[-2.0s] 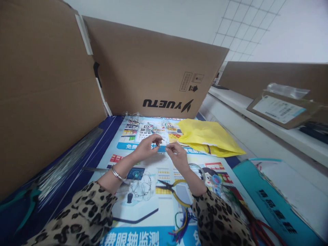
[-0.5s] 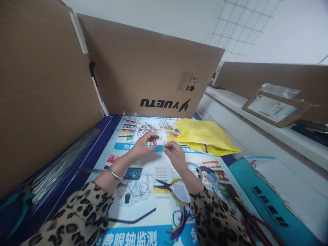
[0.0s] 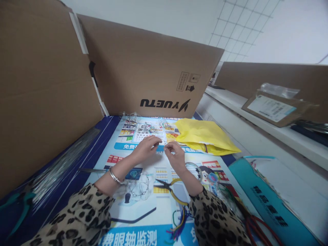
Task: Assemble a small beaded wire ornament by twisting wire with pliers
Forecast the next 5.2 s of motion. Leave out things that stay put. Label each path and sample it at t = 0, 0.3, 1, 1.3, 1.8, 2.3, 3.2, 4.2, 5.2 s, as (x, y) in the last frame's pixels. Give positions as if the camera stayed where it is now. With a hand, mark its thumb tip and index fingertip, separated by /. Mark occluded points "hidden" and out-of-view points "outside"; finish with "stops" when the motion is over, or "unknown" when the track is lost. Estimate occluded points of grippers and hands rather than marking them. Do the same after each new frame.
small beaded silver wire ornament: (162, 144) (162, 144) (161, 146) (161, 154) (159, 157) (159, 159) (158, 158) (160, 156) (161, 159)
left hand: (156, 147)/(162, 144) (155, 147)/(159, 142) (160, 149)/(157, 142) (160, 153)/(156, 145) (158, 153)/(156, 145) (157, 155)/(156, 147) (156, 153)/(155, 145) (157, 152)/(155, 145) (160, 157)/(158, 150)
right hand: (166, 148)/(165, 148) (166, 149)/(165, 149) (167, 151)/(167, 150) (167, 155)/(168, 154) (165, 157)/(167, 155) (164, 159)/(166, 157) (158, 166)/(163, 154) (161, 164)/(166, 152) (158, 169)/(163, 150)

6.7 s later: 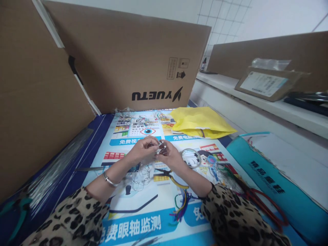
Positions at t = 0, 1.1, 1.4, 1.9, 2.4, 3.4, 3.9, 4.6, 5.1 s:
left hand: (159, 147)/(157, 149) (156, 146)/(155, 147) (157, 147)/(156, 148) (158, 147)/(157, 149) (158, 148)/(157, 149) (158, 149)/(158, 149) (159, 150)/(159, 150) (159, 152)/(160, 155) (159, 155)/(161, 156)
right hand: (156, 155)/(159, 142) (168, 147)/(169, 147) (166, 150)/(166, 150) (167, 149)/(168, 147) (167, 150)/(167, 148) (168, 149)/(170, 148) (169, 147)/(170, 144) (168, 147)/(169, 145) (167, 149)/(168, 147)

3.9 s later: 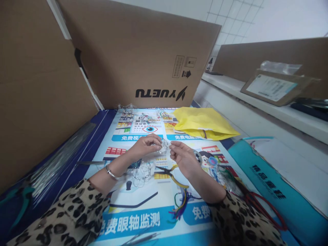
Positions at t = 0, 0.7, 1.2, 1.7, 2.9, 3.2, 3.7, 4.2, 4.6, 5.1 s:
left hand: (161, 148)/(161, 148) (161, 150)/(162, 153) (161, 153)/(163, 154) (161, 155)/(163, 155) (161, 154)/(162, 155) stops
right hand: (172, 146)/(173, 143) (171, 146)/(172, 143) (170, 148)/(170, 146) (168, 150)/(168, 147) (170, 148)/(170, 145) stops

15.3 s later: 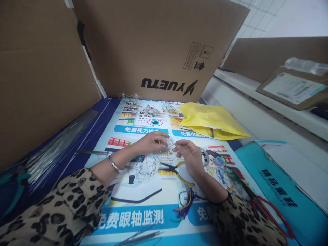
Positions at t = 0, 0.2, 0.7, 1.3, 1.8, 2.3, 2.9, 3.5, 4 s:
small beaded silver wire ornament: (171, 144) (171, 145) (170, 145) (169, 145) (170, 146) (170, 146) (169, 146) (165, 148) (165, 150)
left hand: (165, 147)/(165, 149) (165, 147)/(166, 150) (165, 148)/(166, 150) (164, 148)/(166, 150) (164, 149)/(165, 150) (164, 148)/(164, 151) (164, 148)/(166, 149) (152, 146)/(145, 152) (153, 149)/(141, 159)
right hand: (178, 145)/(177, 143) (177, 145)/(177, 143) (177, 147)/(176, 145) (176, 148)/(175, 146) (176, 147)/(175, 146) (176, 147)/(175, 146) (176, 148)/(175, 145) (176, 148)/(174, 146) (174, 150)/(171, 148)

